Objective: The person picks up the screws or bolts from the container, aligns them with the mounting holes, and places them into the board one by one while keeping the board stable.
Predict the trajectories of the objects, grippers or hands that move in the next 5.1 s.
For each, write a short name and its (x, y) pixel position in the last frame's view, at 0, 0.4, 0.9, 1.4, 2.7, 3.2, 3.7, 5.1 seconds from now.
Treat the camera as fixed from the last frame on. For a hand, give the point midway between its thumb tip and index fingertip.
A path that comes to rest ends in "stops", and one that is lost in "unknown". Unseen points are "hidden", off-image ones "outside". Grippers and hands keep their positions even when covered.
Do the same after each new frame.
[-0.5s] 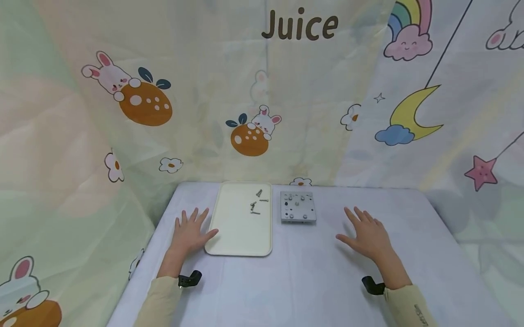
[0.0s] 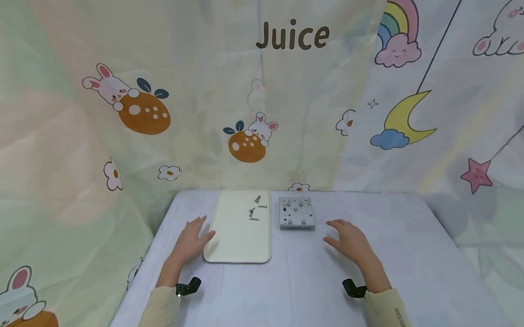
left hand: (211, 227) (220, 228) (230, 232) (234, 244) (245, 238) (244, 226) (251, 220) (251, 221)
right hand: (330, 235) (322, 231) (319, 221) (314, 217) (309, 211) stops

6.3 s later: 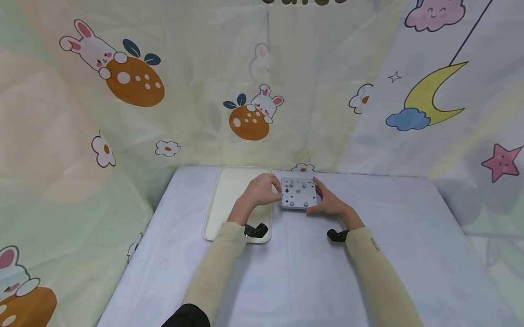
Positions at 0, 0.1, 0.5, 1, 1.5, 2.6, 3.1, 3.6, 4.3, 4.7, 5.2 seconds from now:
left hand: (282, 195) (284, 195) (286, 198) (288, 199) (288, 202) (257, 199) (248, 200) (254, 198) (252, 200) (251, 198) (257, 190)

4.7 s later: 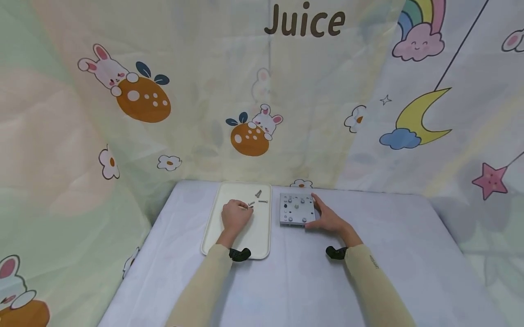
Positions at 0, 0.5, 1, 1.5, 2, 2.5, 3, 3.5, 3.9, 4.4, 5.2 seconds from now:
small dark metal screw: (251, 207) (259, 203) (266, 197) (275, 197) (283, 195) (288, 196) (288, 197) (287, 199) hidden hidden hidden
left hand: (251, 211) (257, 203) (264, 196) (273, 196) (281, 194) (287, 195) (285, 197) (287, 198) (276, 197) (259, 200) (267, 202)

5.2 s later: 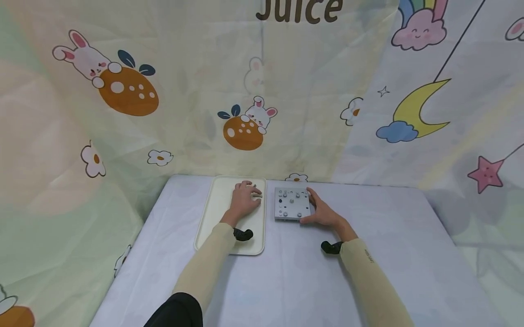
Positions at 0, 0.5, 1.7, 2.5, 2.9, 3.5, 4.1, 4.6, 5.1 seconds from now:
long silver screw: (259, 197) (263, 199) (267, 200) (285, 205) (285, 203) (286, 202) (285, 202) hidden hidden
left hand: (262, 197) (265, 201) (266, 199) (285, 207) (287, 203) (288, 202) (286, 202) (259, 204) (242, 201)

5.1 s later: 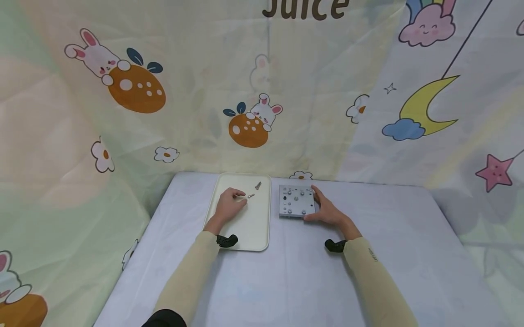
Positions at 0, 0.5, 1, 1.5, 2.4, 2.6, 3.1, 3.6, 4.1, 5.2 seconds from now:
short silver screw: (251, 196) (251, 196) (250, 195) (253, 194) (274, 189) (279, 188) (290, 186) (295, 186) (298, 189) hidden
left hand: (247, 198) (250, 198) (250, 198) (252, 196) (272, 188) (277, 187) (289, 186) (296, 185) (298, 188) (290, 187)

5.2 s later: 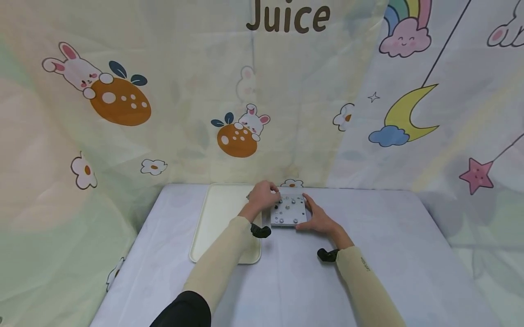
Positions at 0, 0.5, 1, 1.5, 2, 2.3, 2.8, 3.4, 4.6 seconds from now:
small gray screw: (249, 195) (249, 195) (249, 195) (249, 195) (248, 195) (248, 196) (249, 194) (257, 195) (299, 209)
left hand: (280, 194) (256, 197) (247, 199) (249, 199) (247, 199) (250, 199) (249, 197) (255, 194) (299, 207)

